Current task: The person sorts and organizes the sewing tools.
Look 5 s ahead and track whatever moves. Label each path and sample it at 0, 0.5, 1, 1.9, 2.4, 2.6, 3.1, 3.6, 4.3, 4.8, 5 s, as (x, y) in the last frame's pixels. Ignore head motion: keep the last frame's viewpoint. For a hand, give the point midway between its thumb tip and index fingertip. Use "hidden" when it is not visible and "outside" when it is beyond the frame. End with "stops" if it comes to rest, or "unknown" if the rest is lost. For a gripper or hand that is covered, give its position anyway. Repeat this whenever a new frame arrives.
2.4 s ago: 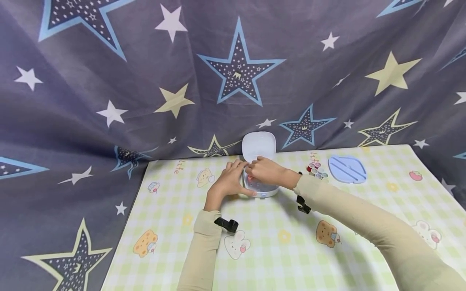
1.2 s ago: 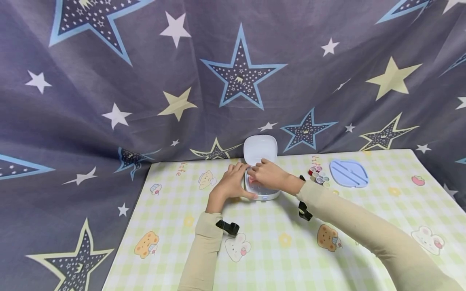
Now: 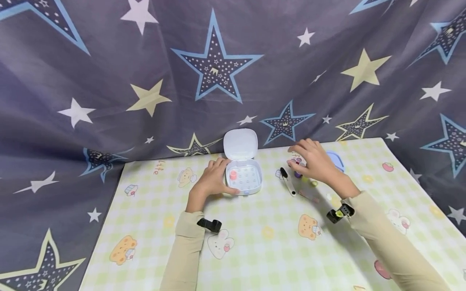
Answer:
yellow thread spool: hidden hidden hidden (304, 180) (304, 180) (304, 180) (304, 183) (304, 183) (301, 178) (277, 175) (270, 171)
right hand: (282, 157) (295, 169) (299, 174) (299, 179) (298, 180) (299, 181) (298, 183) (298, 183) (295, 176) (274, 170) (265, 170)

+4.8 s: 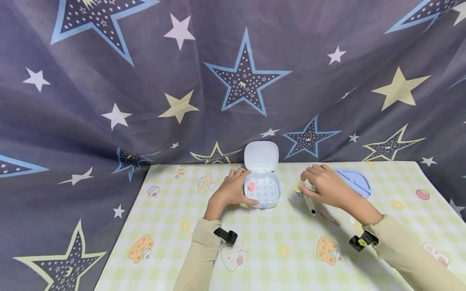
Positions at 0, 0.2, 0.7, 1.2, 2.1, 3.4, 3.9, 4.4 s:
yellow thread spool: (298, 189) (291, 185) (274, 184) (263, 184) (258, 187) stops
right hand: (294, 184) (285, 183) (268, 181) (258, 181) (254, 184) stops

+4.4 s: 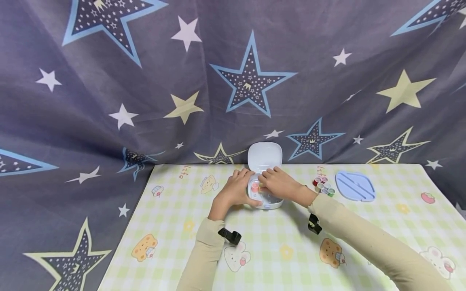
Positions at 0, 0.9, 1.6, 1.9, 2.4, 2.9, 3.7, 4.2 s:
right hand: (256, 185) (256, 184) (261, 178) (280, 166) (313, 173) (322, 187) stops

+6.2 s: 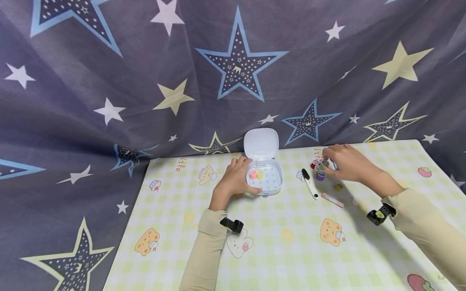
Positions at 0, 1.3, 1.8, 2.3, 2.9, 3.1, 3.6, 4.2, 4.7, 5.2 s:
green thread spool: (322, 166) (279, 157) (270, 165) (268, 169) (267, 171) (267, 173) stops
right hand: (317, 164) (275, 156) (266, 163) (265, 167) (263, 170) (263, 171) (262, 171) (261, 173) stops

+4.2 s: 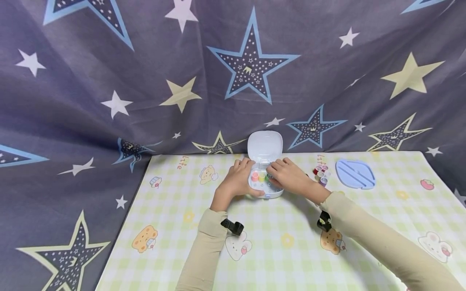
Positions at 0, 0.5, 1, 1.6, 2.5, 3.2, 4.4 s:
right hand: (263, 175) (263, 175) (262, 175) (263, 177) (316, 155) (324, 171) (326, 171)

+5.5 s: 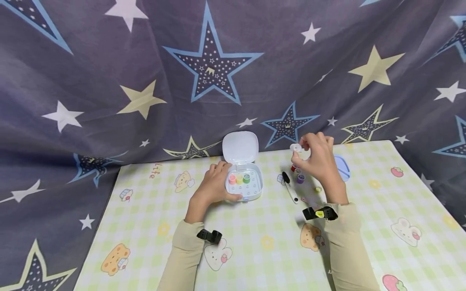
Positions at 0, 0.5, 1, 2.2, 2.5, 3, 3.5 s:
white thread spool: (296, 149) (279, 152) (264, 156) (256, 166) (256, 168) (255, 172) (253, 174)
right hand: (292, 150) (277, 152) (263, 155) (251, 166) (253, 168) (251, 172) (250, 175)

